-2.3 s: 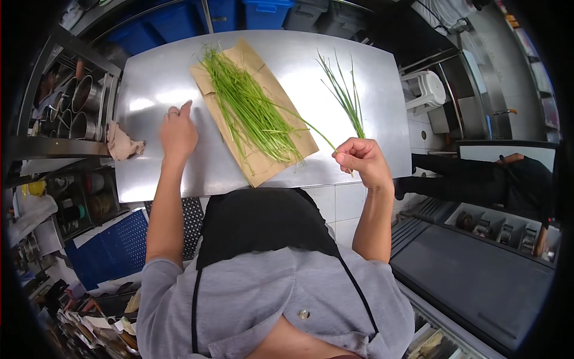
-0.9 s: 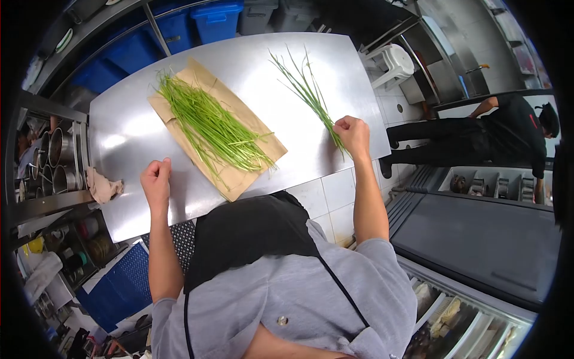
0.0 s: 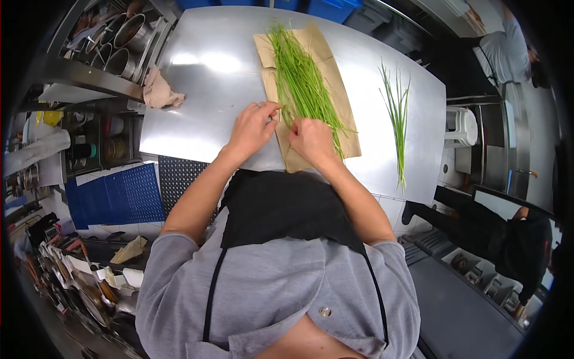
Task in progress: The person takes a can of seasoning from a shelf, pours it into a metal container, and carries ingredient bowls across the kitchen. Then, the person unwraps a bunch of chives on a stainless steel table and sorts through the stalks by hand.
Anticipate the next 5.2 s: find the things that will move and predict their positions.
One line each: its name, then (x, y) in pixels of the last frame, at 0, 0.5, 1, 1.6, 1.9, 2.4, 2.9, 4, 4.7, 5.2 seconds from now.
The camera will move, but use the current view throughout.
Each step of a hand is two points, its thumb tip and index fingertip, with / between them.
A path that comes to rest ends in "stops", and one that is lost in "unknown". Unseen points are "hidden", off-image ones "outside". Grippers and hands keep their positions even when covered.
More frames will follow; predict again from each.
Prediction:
green chive stalk: (283, 103) (294, 105) (302, 108) (308, 110) (311, 119) (344, 130) (413, 100) hidden hidden hidden
left hand: (274, 121)/(278, 107) (297, 112)/(298, 116) (304, 107)/(305, 108) (313, 111)/(311, 115) (299, 89)/(297, 93) (245, 52)/(246, 55) (246, 66)/(246, 68) (286, 74)/(287, 73) (269, 99)/(267, 103) (271, 110)/(272, 105)
right hand: (293, 131)/(298, 132) (303, 126)/(304, 126) (309, 127)/(311, 133) (318, 129)/(322, 129) (334, 146)/(336, 148) (361, 154)/(363, 156) (420, 131)/(421, 132) (363, 137)/(362, 138) (355, 130)/(355, 127) (290, 113)/(296, 113)

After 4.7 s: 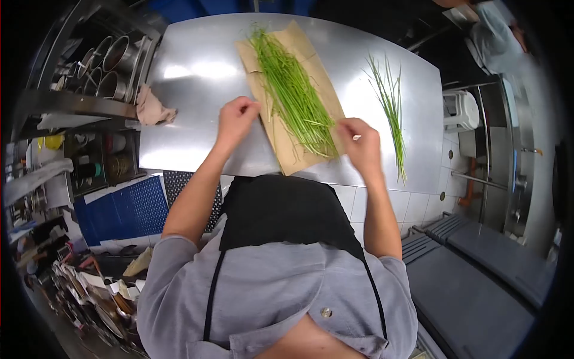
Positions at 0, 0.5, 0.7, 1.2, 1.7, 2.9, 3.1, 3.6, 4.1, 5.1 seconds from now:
green chive stalk: hidden hidden hidden hidden hidden (295, 123) (295, 120) (297, 106) (289, 107) (311, 116)
left hand: (256, 104)/(255, 108) (259, 115)/(259, 110) (261, 116)/(261, 113) (265, 111)/(264, 108) (270, 124)/(270, 119) (285, 125)/(285, 125) (288, 110)/(289, 114) (300, 106)/(302, 109) (266, 78)/(266, 81) (289, 86)/(294, 87)
right hand: (345, 126)/(344, 122) (278, 115)/(284, 115) (276, 119)/(281, 119) (293, 127)/(296, 126) (291, 124)/(298, 124) (304, 131)/(306, 132) (309, 136)/(311, 137) (301, 119)/(302, 124) (322, 138)/(326, 141) (339, 133)/(338, 138)

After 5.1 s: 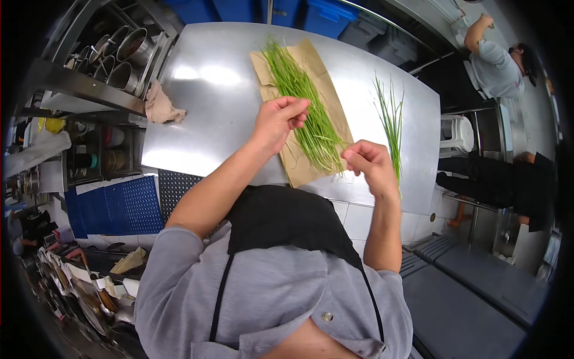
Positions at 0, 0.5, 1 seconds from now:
green chive stalk: (321, 133) (378, 134) (395, 124)
left hand: (303, 102)/(307, 104) (279, 80)/(277, 86) (301, 137)/(288, 142)
right hand: (346, 151)/(345, 156) (387, 155)/(386, 154) (395, 146)/(394, 147)

